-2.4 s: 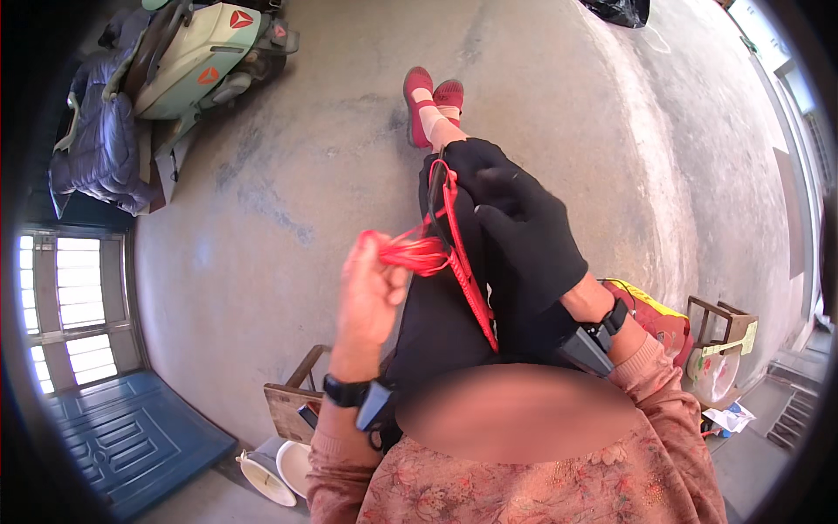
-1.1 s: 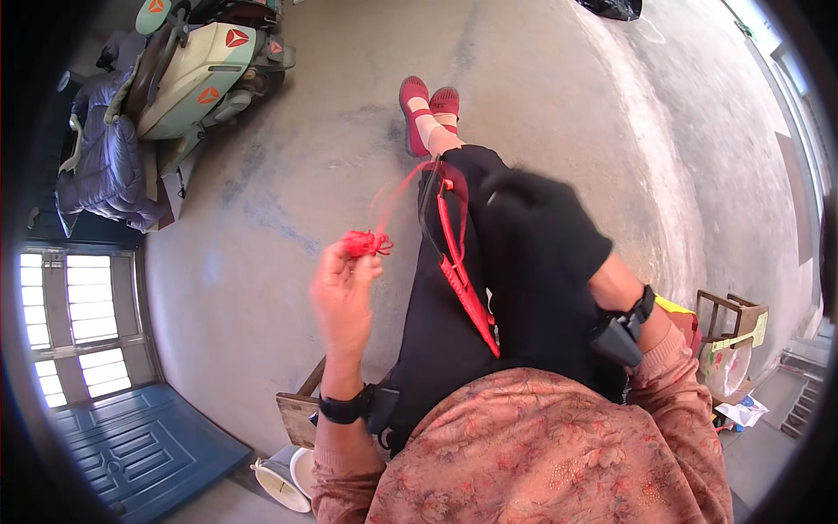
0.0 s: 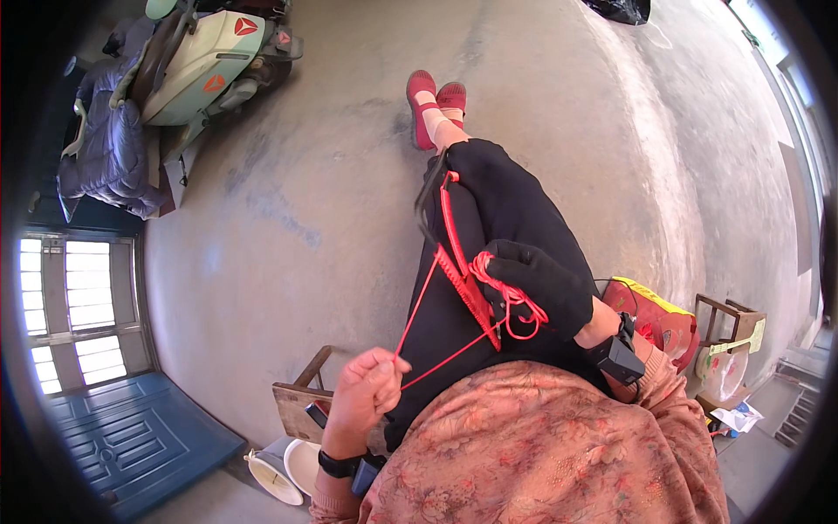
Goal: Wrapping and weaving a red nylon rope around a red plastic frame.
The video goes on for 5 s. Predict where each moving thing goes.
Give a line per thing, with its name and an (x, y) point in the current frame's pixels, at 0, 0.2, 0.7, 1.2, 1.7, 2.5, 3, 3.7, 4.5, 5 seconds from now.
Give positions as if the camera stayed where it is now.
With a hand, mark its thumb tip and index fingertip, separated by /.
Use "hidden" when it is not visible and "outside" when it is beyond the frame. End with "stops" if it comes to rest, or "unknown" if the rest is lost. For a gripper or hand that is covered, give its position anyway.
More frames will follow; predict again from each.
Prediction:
red nylon rope bundle: (504, 288) (504, 290) (464, 299) (469, 299) (621, 217) (422, 249) (218, 384) (409, 267) (297, 250) (447, 248)
red and black frame: (456, 254) (456, 254) (438, 254) stops
left hand: (381, 361)/(399, 358) (392, 367)/(408, 370) (423, 267)/(430, 257) (427, 280)/(435, 275) (411, 348)/(428, 361) (404, 249)/(413, 237) (191, 391)/(210, 394) (421, 266)/(410, 244) (322, 245)/(311, 227) (446, 263)/(440, 250)
right hand: (490, 262)/(483, 270) (486, 270)/(482, 268) (457, 325)/(467, 284) (469, 322)/(470, 283) (588, 218)/(569, 210) (472, 260)/(466, 214) (470, 324)/(467, 306) (545, 271)/(535, 259) (496, 223)/(492, 192) (479, 241)/(474, 232)

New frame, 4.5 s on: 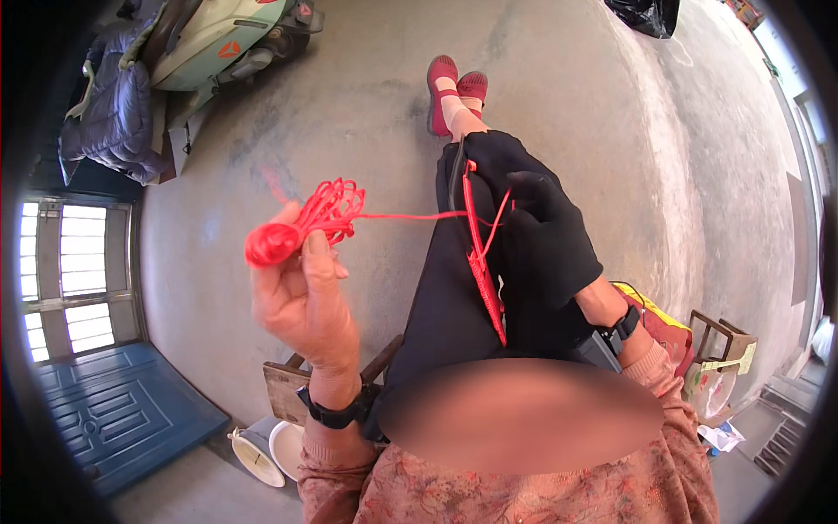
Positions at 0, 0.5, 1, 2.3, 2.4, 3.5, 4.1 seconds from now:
red nylon rope bundle: (308, 225) (464, 238) (620, 329) (455, 225) (441, 230) (450, 261) (460, 241)
left hand: (339, 221)/(328, 201) (461, 253)/(456, 239) (431, 271)/(486, 262) (455, 247)/(456, 220) (452, 247)/(455, 229) (472, 270)/(455, 254) (440, 251)/(437, 242)
right hand: (517, 217)/(514, 186) (499, 234)/(494, 224) (635, 310)/(586, 288) (483, 219)/(481, 211) (480, 224)/(474, 212) (559, 365)/(535, 370) (484, 245)/(485, 233)

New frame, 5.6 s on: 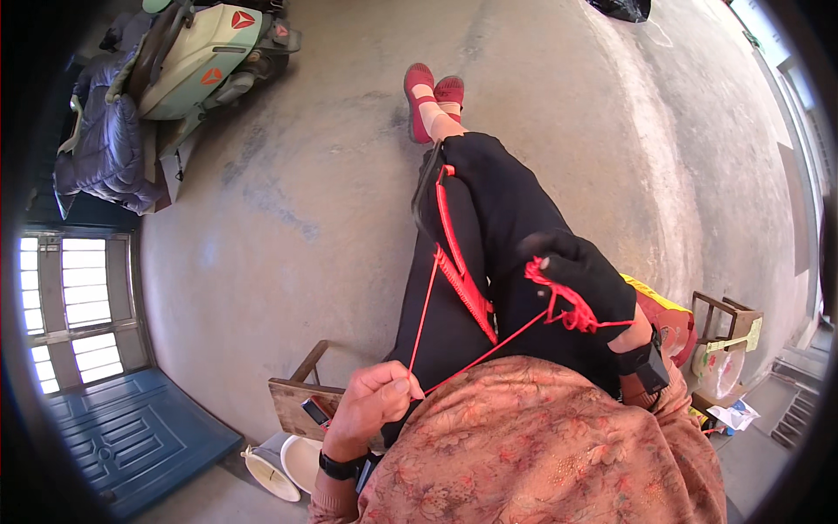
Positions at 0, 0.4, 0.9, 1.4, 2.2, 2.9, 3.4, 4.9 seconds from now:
red nylon rope bundle: (560, 293) (479, 263) (463, 259) (520, 217) (412, 237) (363, 297) (410, 265) (514, 276)
left hand: (402, 379)/(414, 395) (399, 368)/(411, 380) (412, 386)/(423, 397) (393, 255)/(402, 219) (385, 234)/(396, 231) (376, 285)/(367, 264) (417, 260)/(401, 237) (353, 320)/(390, 315)
right hand: (536, 262)/(520, 249) (454, 269)/(452, 226) (446, 276)/(444, 246) (520, 201)/(508, 172) (467, 251)/(457, 206) (519, 327)/(514, 327) (550, 293)/(545, 273) (498, 246)/(489, 259)

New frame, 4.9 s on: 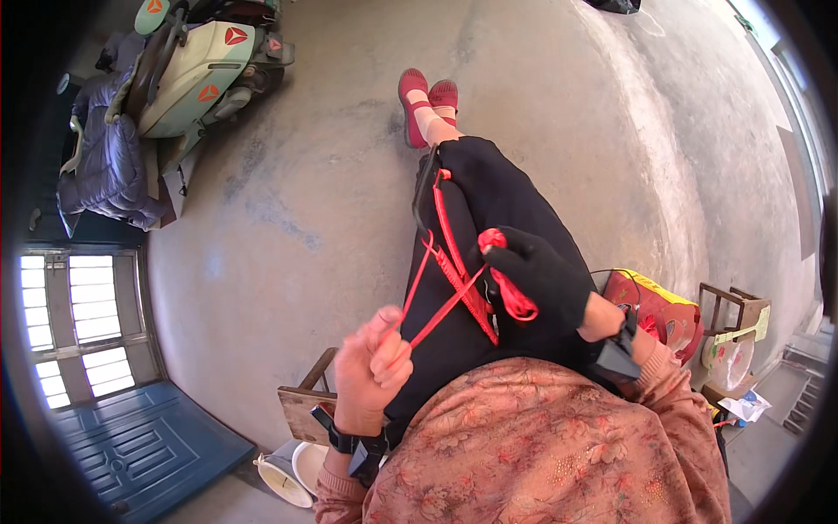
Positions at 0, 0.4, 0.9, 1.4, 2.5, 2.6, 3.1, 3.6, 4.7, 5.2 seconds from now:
red nylon rope bundle: (507, 278) (508, 280) (438, 238) (441, 245) (418, 267) (420, 268) (429, 271) (549, 381) (468, 220) (344, 276)
left hand: (351, 326)/(386, 320) (380, 374)/(390, 383) (432, 249)/(439, 233) (435, 248)/(440, 239) (456, 273)/(434, 260) (457, 272)/(433, 254) (427, 258)/(427, 244) (363, 272)/(417, 267) (412, 247)/(421, 228) (311, 264)/(326, 258)
right hand: (490, 248)/(483, 261) (488, 250)/(478, 263) (459, 243)/(437, 202) (467, 249)/(451, 224) (502, 298)/(491, 314) (500, 311)/(489, 320) (462, 239)/(458, 226) (550, 326)/(516, 302) (482, 218)/(472, 197) (453, 233)/(447, 172)

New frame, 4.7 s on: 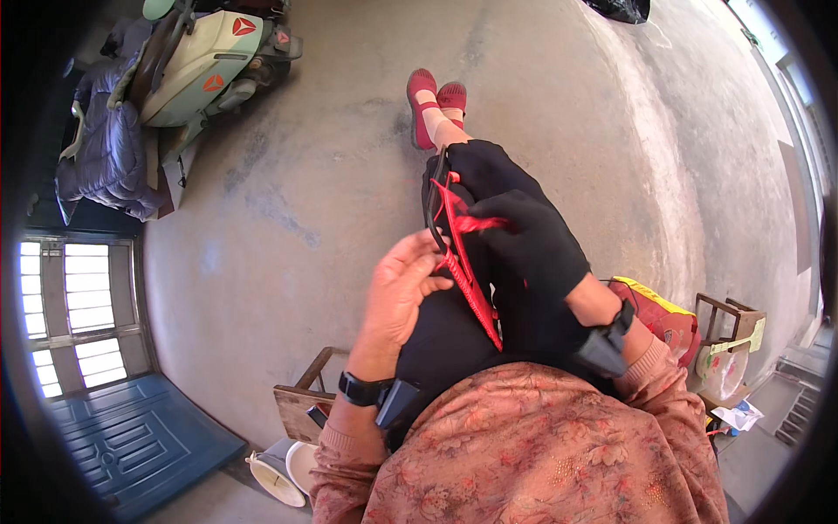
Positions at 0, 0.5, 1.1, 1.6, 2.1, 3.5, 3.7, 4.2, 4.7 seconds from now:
red nylon rope bundle: (481, 224) (358, 277) (410, 271) (447, 276) (375, 233) (471, 282) (473, 290) (477, 304) (484, 300)
left hand: (424, 249)/(433, 231) (324, 263)/(340, 257) (430, 273)/(412, 251) (455, 261)/(439, 244) (368, 237)/(371, 222) (366, 369)/(384, 366) (373, 394)/(392, 397) (420, 255)/(428, 246) (426, 265)/(442, 271)
right hand: (495, 223)/(485, 201) (468, 237)/(465, 175) (536, 307)/(519, 318) (577, 410)/(552, 412) (564, 205)/(557, 184) (448, 285)/(459, 269) (449, 287)/(463, 270) (462, 321)/(467, 275) (472, 316)/(473, 272)

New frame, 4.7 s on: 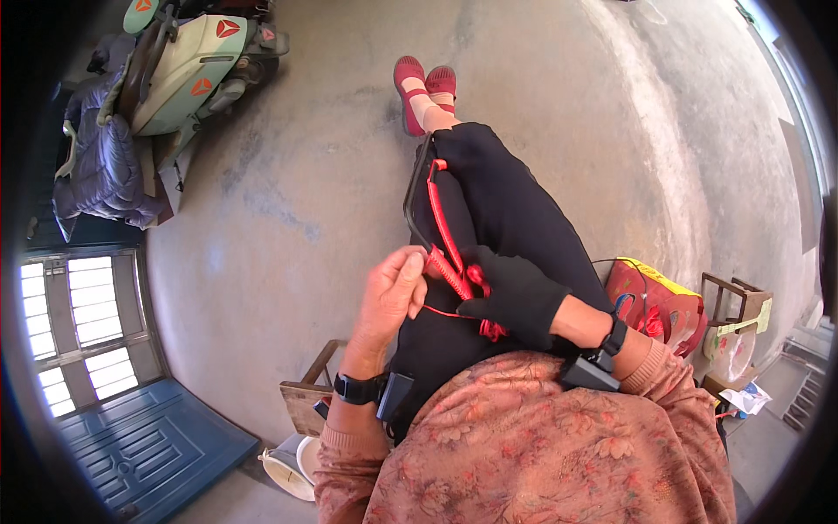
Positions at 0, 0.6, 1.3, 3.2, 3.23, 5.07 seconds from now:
red nylon rope bundle: (481, 288) (445, 230) (277, 344) (520, 240) (509, 238) (396, 266)
left hand: (418, 256)/(436, 261) (428, 245)/(430, 222) (241, 305)/(265, 291) (361, 299)/(399, 274) (364, 306)/(400, 282) (432, 270)/(415, 253)
right hand: (469, 305)/(469, 260) (469, 233)/(452, 206) (413, 259)/(402, 234) (503, 251)/(493, 247) (486, 248)/(482, 242) (503, 262)/(499, 278)

